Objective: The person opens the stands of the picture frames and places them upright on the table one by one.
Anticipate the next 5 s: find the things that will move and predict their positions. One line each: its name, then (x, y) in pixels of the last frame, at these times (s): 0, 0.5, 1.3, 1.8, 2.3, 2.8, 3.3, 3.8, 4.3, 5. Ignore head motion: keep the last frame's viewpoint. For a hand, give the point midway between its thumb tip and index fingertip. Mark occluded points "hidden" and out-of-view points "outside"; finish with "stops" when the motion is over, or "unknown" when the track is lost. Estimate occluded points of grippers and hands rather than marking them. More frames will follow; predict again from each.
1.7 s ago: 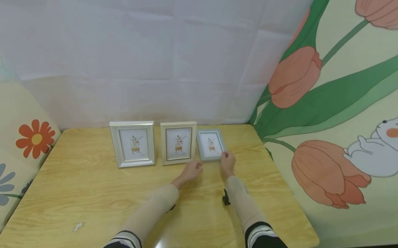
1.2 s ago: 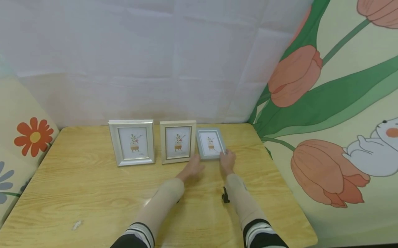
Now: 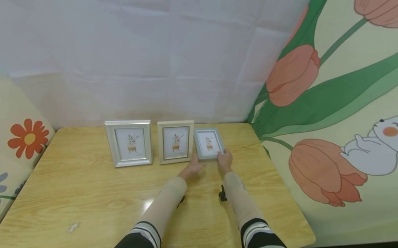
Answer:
light blue picture frame: (209, 144) (209, 145) (211, 149) (212, 152) (213, 153) (213, 150) (213, 148) (212, 150) (209, 151) (202, 154)
left hand: (203, 160) (201, 160) (197, 159) (196, 159) (197, 164) (198, 162) (195, 164) (195, 163) (193, 162) (187, 167)
right hand: (224, 152) (226, 152) (225, 155) (226, 158) (228, 159) (228, 156) (227, 156) (226, 157) (224, 157) (217, 160)

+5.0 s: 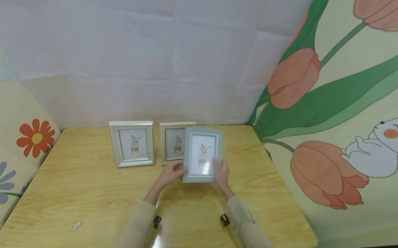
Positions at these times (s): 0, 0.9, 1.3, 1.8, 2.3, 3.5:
light blue picture frame: (203, 155) (192, 159) (191, 159) (191, 160) (192, 161) (198, 161)
left hand: (188, 168) (175, 175) (175, 177) (175, 178) (181, 178) (178, 171)
right hand: (218, 161) (207, 164) (206, 163) (205, 163) (206, 164) (205, 167)

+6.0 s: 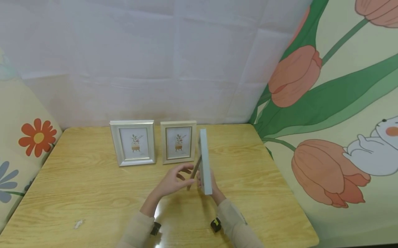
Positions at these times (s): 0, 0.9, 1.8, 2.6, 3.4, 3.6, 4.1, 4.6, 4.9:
light blue picture frame: (205, 162) (208, 163) (206, 162) (209, 159) (218, 154) (220, 151) (223, 148) (220, 147) (219, 146)
left hand: (195, 175) (189, 175) (187, 176) (184, 174) (182, 177) (182, 178) stops

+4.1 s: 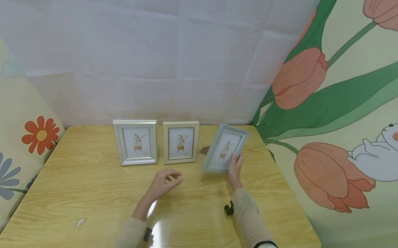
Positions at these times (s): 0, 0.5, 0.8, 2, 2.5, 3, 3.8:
light blue picture frame: (225, 149) (222, 148) (221, 147) (218, 141) stops
right hand: (239, 153) (238, 150) (237, 149) (233, 141) stops

